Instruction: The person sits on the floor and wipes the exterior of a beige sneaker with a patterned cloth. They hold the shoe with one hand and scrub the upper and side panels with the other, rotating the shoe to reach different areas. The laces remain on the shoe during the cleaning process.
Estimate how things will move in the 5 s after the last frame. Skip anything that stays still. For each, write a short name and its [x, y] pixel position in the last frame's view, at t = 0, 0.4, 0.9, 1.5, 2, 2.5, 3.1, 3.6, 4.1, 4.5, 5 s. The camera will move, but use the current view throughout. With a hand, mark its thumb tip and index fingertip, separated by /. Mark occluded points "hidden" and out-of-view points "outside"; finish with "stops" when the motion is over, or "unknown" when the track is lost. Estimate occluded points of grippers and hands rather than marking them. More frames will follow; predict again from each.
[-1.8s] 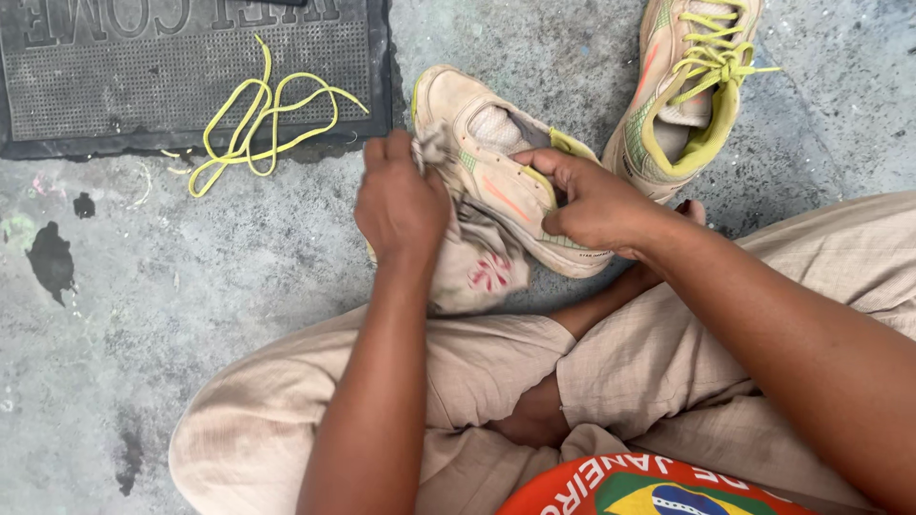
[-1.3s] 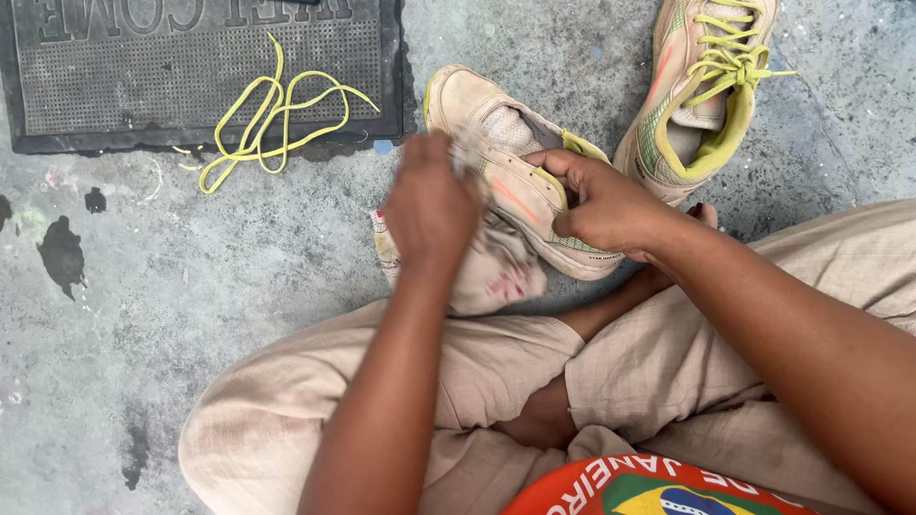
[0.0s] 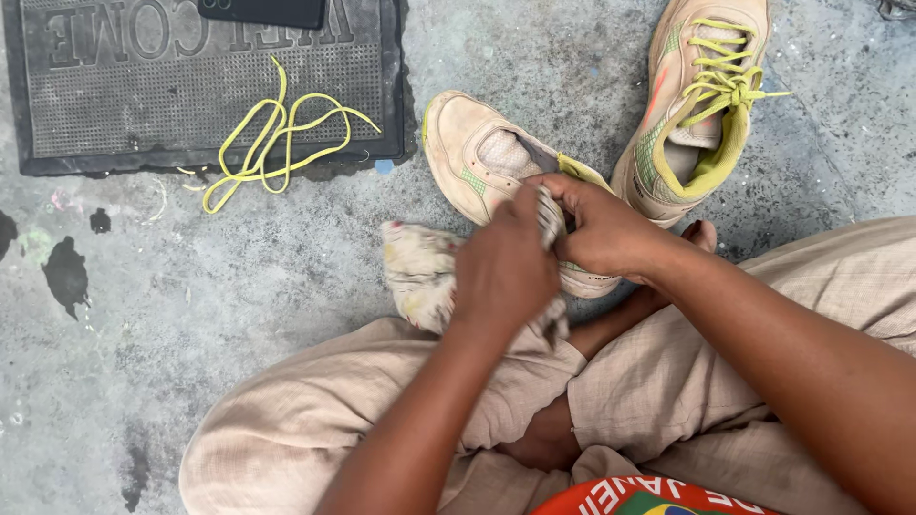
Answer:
beige sneaker without laces: [518, 180] [526, 195] [529, 194] [521, 181] [520, 178] [518, 181] [519, 215] [512, 259] [519, 256] stops
patterned cloth: [447, 272] [479, 283] [479, 279] [443, 269] [443, 270] [441, 273] [400, 245] [314, 227] [351, 244] stops
left hand: [537, 245]/[517, 192] [483, 203]/[466, 175] [480, 186]/[471, 177] [531, 219]/[519, 202] [534, 225]/[519, 207] [521, 224]/[511, 212] [369, 170]/[343, 166] [266, 164]/[243, 165] [422, 216]/[402, 200] [437, 230]/[417, 193] [410, 263]/[419, 186]
right hand: [557, 255]/[514, 199] [553, 259]/[509, 202] [553, 257]/[511, 201] [557, 253]/[514, 195] [556, 248]/[518, 188] [558, 254]/[513, 194] [583, 238]/[508, 211] [536, 315]/[556, 283] [538, 285]/[546, 264] [541, 320]/[529, 268] [554, 287]/[517, 260]

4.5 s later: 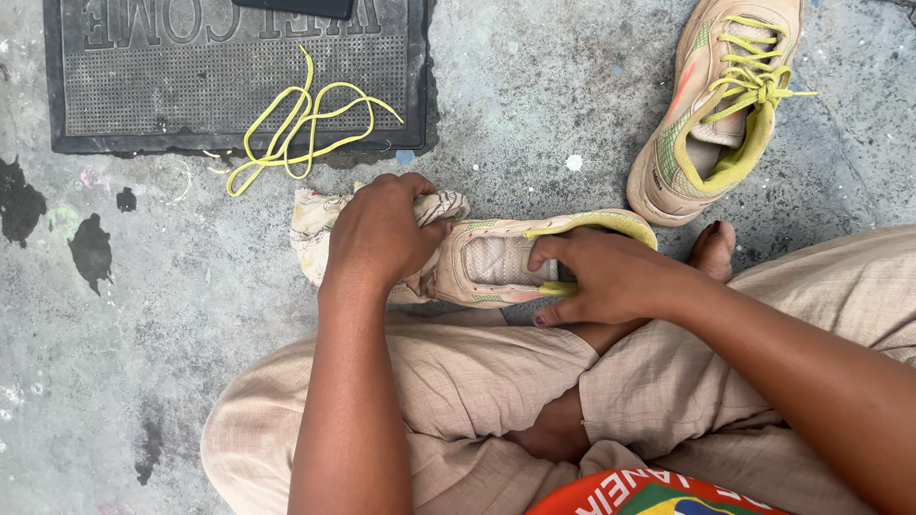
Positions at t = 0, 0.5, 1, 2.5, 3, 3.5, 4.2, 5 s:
beige sneaker without laces: [527, 259] [525, 254] [535, 192] [535, 177] [560, 185] [555, 178] stops
patterned cloth: [361, 240] [357, 240] [344, 216] [375, 240] [369, 233] stops
left hand: [448, 229]/[430, 193] [420, 261]/[431, 187] [418, 233]/[416, 160] [368, 239]/[379, 192] [445, 235]/[473, 200] [446, 229]/[470, 204] stops
right hand: [548, 322]/[537, 270] [562, 291]/[525, 263] [555, 262]/[512, 226] [603, 239]/[593, 226] [596, 265]/[597, 238] [564, 189]/[568, 178] [576, 207]/[553, 201] [588, 177]/[575, 176]

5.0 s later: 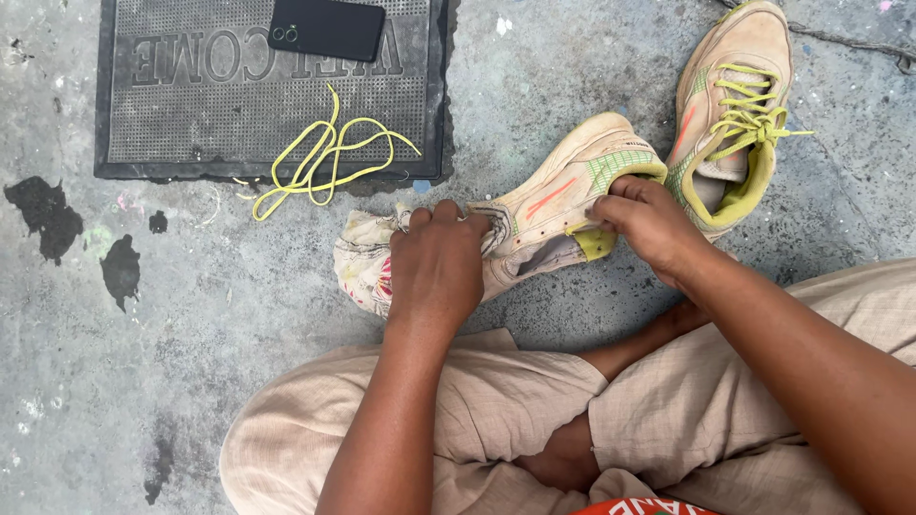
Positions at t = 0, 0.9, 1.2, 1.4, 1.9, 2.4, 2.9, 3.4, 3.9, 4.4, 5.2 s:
beige sneaker without laces: [561, 205] [561, 211] [560, 217] [557, 223] [587, 182] [582, 190] [576, 199] [575, 201] [572, 238] [580, 243] [556, 245]
patterned cloth: [389, 255] [391, 258] [387, 259] [452, 225] [453, 217] [448, 220] [449, 227] [454, 227] [467, 228] [504, 181] [414, 310]
left hand: [464, 253]/[481, 232] [464, 261]/[489, 239] [455, 272]/[484, 234] [455, 252]/[472, 190] [545, 277]/[550, 196] [546, 268]/[551, 218] [533, 264]/[551, 220] [537, 264]/[557, 215] [564, 228]/[576, 188] [598, 153]/[637, 117] [464, 367]/[488, 340]
right hand: [592, 209]/[581, 208] [572, 215]/[566, 202] [576, 217]/[566, 203] [577, 220]/[569, 204] [582, 215]/[567, 204] [583, 217]/[569, 205] [604, 186]/[575, 194] [601, 190]/[586, 197] [600, 200]/[586, 206] [605, 197]/[585, 195] [607, 195]/[594, 202]

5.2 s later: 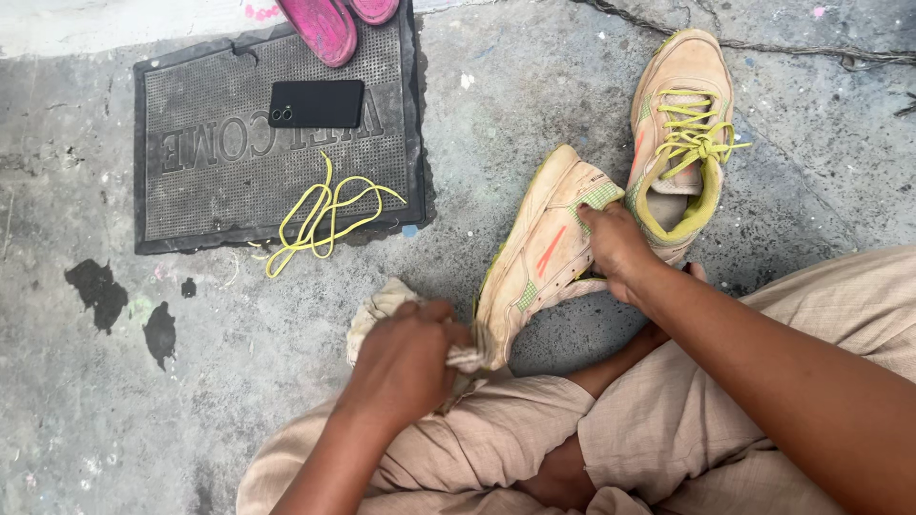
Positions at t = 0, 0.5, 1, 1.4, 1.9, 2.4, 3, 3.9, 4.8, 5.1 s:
beige sneaker without laces: [541, 257] [557, 254] [561, 254] [549, 252] [553, 253] [564, 211] [557, 261] [533, 221] [529, 236] [526, 254]
patterned cloth: [401, 326] [455, 258] [472, 215] [441, 305] [463, 290] [455, 275] [465, 232] [435, 271] [423, 281] [419, 327]
left hand: [448, 373]/[469, 349] [539, 215]/[545, 204] [552, 208]/[566, 194] [491, 346]/[511, 342] [503, 314]/[505, 263] [553, 253]/[557, 225] [545, 218]/[573, 197] [527, 251]/[519, 231] [498, 287]/[511, 270] [469, 369]/[490, 347]
right hand: [581, 207]/[573, 214] [580, 212]/[570, 212] [581, 210]/[568, 201] [576, 207]/[561, 199] [580, 209]/[568, 207] [589, 201]/[571, 204] [595, 197]/[566, 199] [562, 204]/[549, 205] stops

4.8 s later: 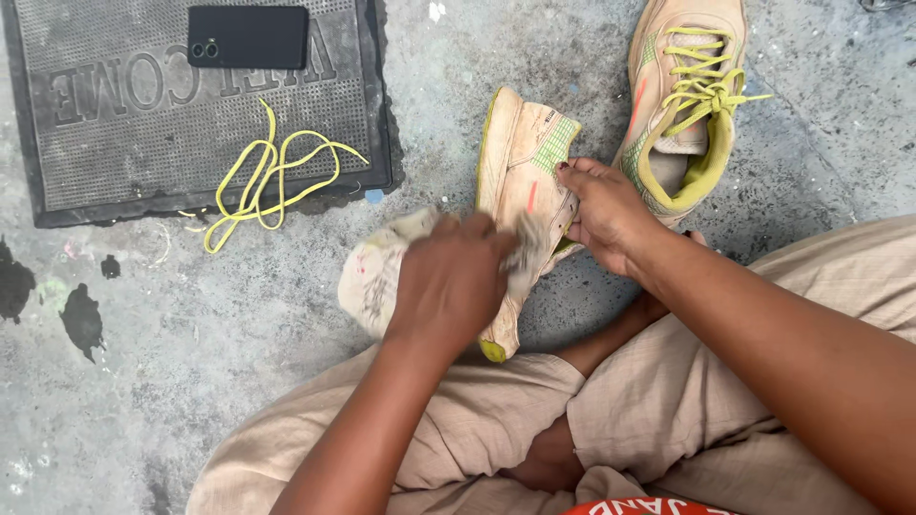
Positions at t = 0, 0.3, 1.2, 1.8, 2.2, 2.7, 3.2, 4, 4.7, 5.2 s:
beige sneaker without laces: [524, 205] [520, 227] [534, 213] [527, 212] [527, 216] [518, 221] stops
patterned cloth: [408, 269] [407, 325] [395, 262] [412, 297] [402, 276] [415, 300] [400, 286] [399, 277] [398, 281] [411, 294]
left hand: [497, 273]/[511, 252] [469, 370]/[490, 342] [478, 222]/[467, 181] [494, 330]/[509, 304] [496, 249]/[497, 226] [533, 342]/[519, 320] [513, 267]/[503, 255] [503, 255]/[494, 240] [501, 253]/[490, 242] [514, 305]/[513, 291]
right hand: [560, 172]/[548, 172] [559, 176]/[544, 175] [532, 228]/[519, 230] [531, 233]/[530, 220] [533, 234]/[532, 213] [528, 239]/[526, 217] [532, 237]/[528, 212] [532, 237]/[530, 213] stops

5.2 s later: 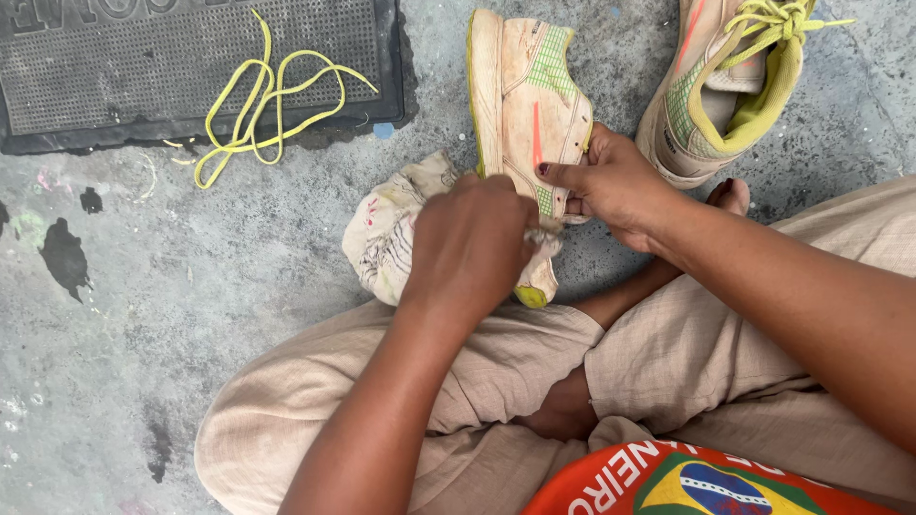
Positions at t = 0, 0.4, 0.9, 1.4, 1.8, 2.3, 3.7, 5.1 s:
patterned cloth: [411, 232] [411, 221] [394, 215] [406, 218] [423, 236] [421, 235] [436, 225] [398, 206]
left hand: [527, 244]/[527, 229] [530, 223]/[535, 211] [516, 172]/[507, 154] [532, 193]/[519, 177] [536, 274]/[535, 253] [532, 279]/[531, 252] [543, 262]/[560, 246] [501, 179]/[503, 167]
right hand: [543, 171]/[548, 145] [545, 170]/[547, 140] [547, 167]/[546, 143] [540, 165]/[536, 134] [540, 167]/[539, 135] [542, 163]/[539, 133] [544, 167]/[541, 136] [536, 169]/[529, 139]

